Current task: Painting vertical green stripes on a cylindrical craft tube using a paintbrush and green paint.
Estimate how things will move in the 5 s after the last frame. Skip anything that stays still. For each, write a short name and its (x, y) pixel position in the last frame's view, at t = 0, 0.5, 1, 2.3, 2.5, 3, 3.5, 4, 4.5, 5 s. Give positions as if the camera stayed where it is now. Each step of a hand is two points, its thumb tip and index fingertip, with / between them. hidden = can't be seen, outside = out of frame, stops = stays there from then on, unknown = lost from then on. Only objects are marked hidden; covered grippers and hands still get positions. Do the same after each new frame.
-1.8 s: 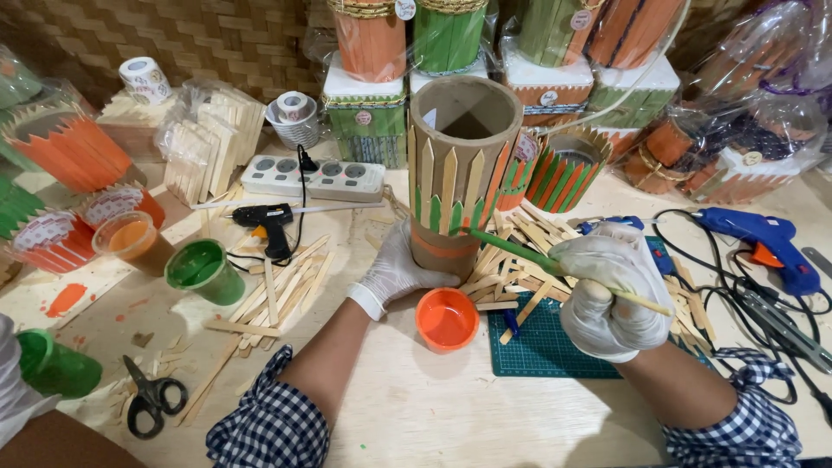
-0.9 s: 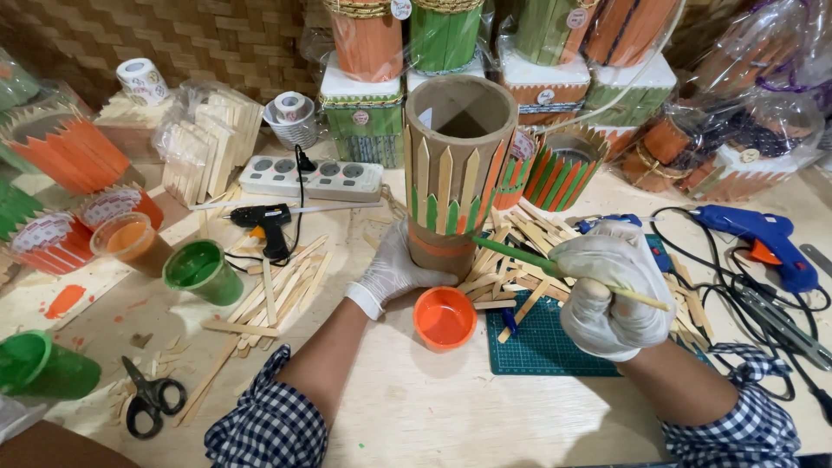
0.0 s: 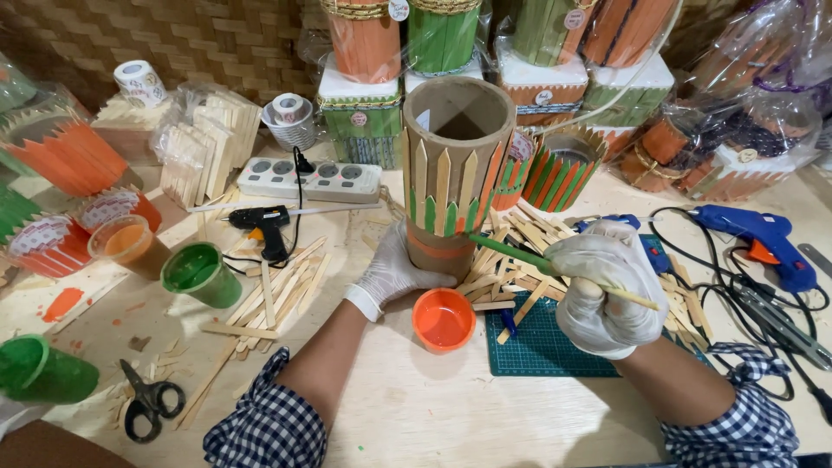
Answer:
green-handled paintbrush: (560, 270) (562, 277) (559, 275) (559, 280) (558, 279) (570, 283) (571, 277) (574, 272) (643, 250) (589, 247)
right hand: (580, 291)/(568, 262) (584, 302)/(562, 269) (577, 299)/(559, 264) (572, 304)/(556, 273) (575, 309)/(554, 275) (586, 294)/(556, 262) (590, 314)/(562, 274) (602, 317)/(571, 273) (707, 279)/(661, 253) (632, 268)/(680, 262)

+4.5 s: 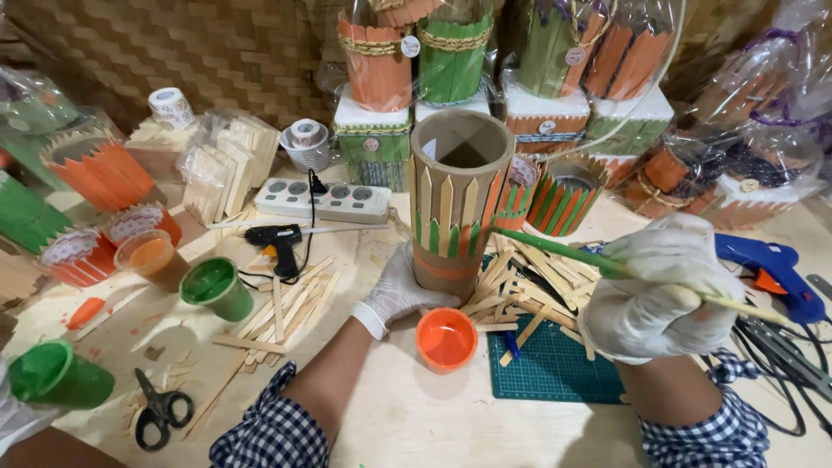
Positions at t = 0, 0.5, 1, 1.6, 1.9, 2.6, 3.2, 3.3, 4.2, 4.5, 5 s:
green-handled paintbrush: (630, 272) (578, 267) (601, 276) (570, 269) (580, 267) (604, 270) (606, 294) (574, 301) (460, 291) (472, 285) (507, 270)
right hand: (688, 299)/(648, 275) (620, 288)/(659, 282) (651, 307)/(617, 276) (600, 283)/(633, 276) (620, 287)/(590, 261) (648, 304)/(613, 274) (658, 325)/(610, 292) (614, 313)/(587, 295) (465, 276)/(455, 284) (486, 265)/(476, 275) (533, 243)/(514, 241)

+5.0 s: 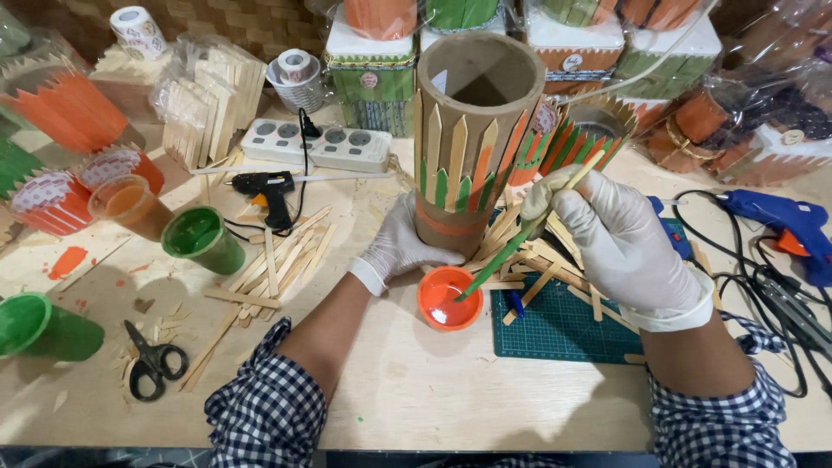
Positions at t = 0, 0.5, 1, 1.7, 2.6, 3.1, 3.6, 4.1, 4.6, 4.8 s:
green-handled paintbrush: (528, 229) (676, 184) (690, 191) (661, 195) (661, 205) (651, 213) (686, 227) (678, 213) (674, 218) (679, 229)
right hand: (561, 199)/(537, 196) (752, 191)/(720, 175) (758, 209)/(751, 191) (723, 209)/(730, 184) (720, 217)/(691, 198) (714, 229)/(680, 211) (776, 256)/(736, 238) (754, 252)/(733, 231) (738, 247)/(761, 231) (759, 278)/(721, 245)

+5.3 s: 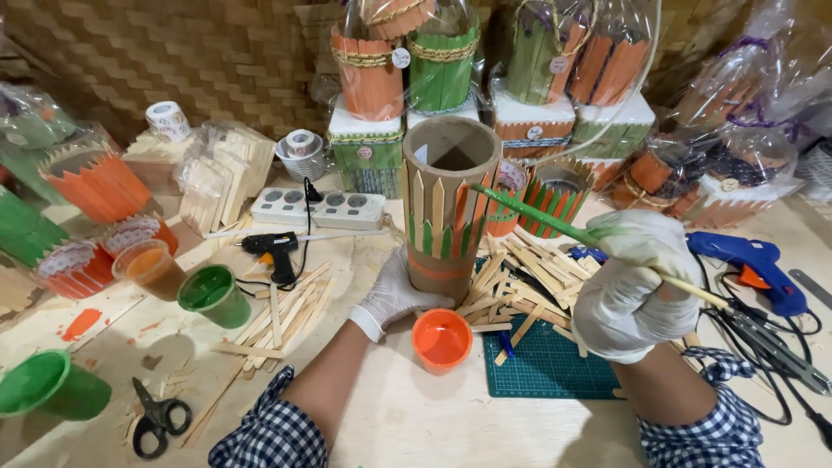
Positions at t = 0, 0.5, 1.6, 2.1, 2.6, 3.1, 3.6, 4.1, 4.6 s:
green-handled paintbrush: (594, 242) (591, 250) (583, 266) (576, 266) (574, 266) (577, 275) (576, 271) (575, 275) (572, 280)
left hand: (453, 299)/(436, 246) (452, 298)/(434, 246) (456, 303)/(442, 260) (456, 301)/(441, 261) (454, 300)/(440, 262) (451, 299)/(434, 246) (455, 301)/(443, 261) (454, 299)/(441, 260) (456, 307)/(449, 260)
right hand: (652, 271)/(647, 249) (671, 289)/(603, 257) (625, 302)/(611, 271) (611, 300)/(589, 270) (600, 297)/(572, 272) (614, 315)/(584, 281) (609, 325)/(570, 283) (612, 330)/(564, 290) (606, 309)/(575, 284)

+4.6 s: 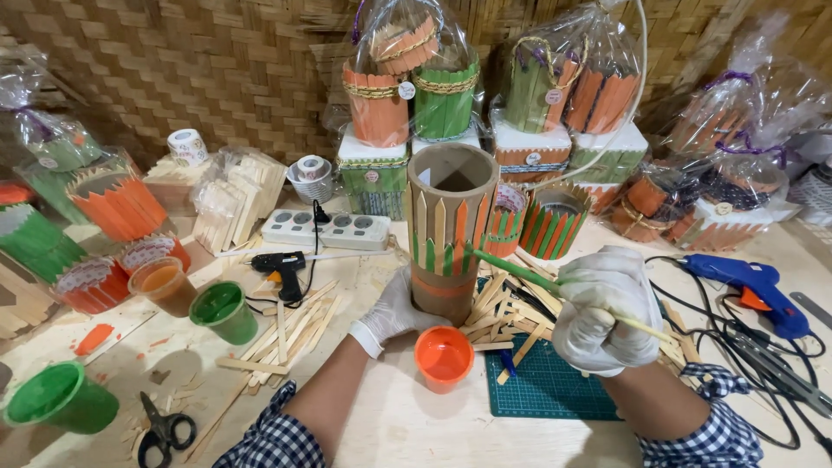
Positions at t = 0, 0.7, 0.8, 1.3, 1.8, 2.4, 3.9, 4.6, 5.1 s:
green-handled paintbrush: (569, 294) (607, 300) (559, 297) (481, 311) (472, 308) (486, 303) (529, 255) (594, 269) (586, 264)
left hand: (458, 323)/(452, 277) (456, 314)/(430, 257) (455, 310)/(432, 252) (457, 326)/(440, 265) (456, 316)/(433, 254) stops
right hand: (602, 321)/(573, 299) (649, 296)/(679, 280) (597, 281)/(582, 274) (487, 294)/(484, 299) (465, 314)/(470, 306) (493, 286)/(489, 291) (550, 219)/(544, 231) (629, 289)/(615, 269) (632, 293)/(593, 265)

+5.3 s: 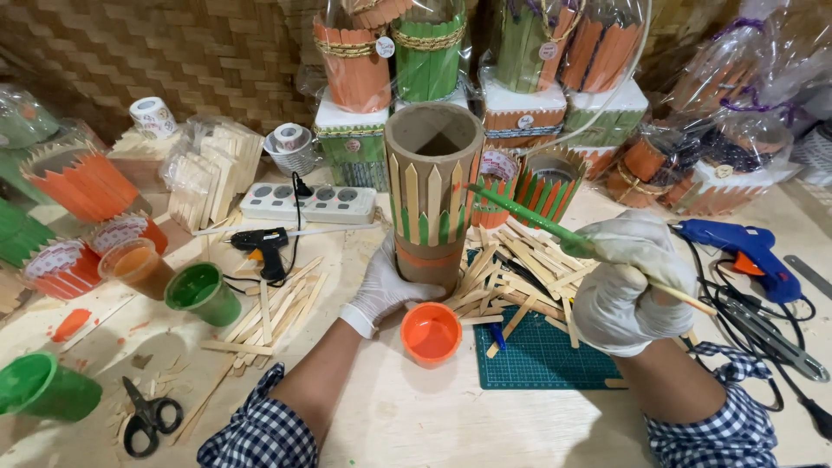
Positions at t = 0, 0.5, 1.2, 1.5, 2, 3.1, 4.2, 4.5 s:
green-handled paintbrush: (586, 246) (581, 238) (578, 242) (569, 238) (581, 245) (574, 231) stops
right hand: (627, 270)/(626, 250) (615, 263)/(587, 236) (617, 268)/(582, 241) (600, 256)/(572, 236) (622, 273)/(591, 248) (609, 265)/(580, 237) (616, 272)/(573, 241) (613, 268)/(584, 239)

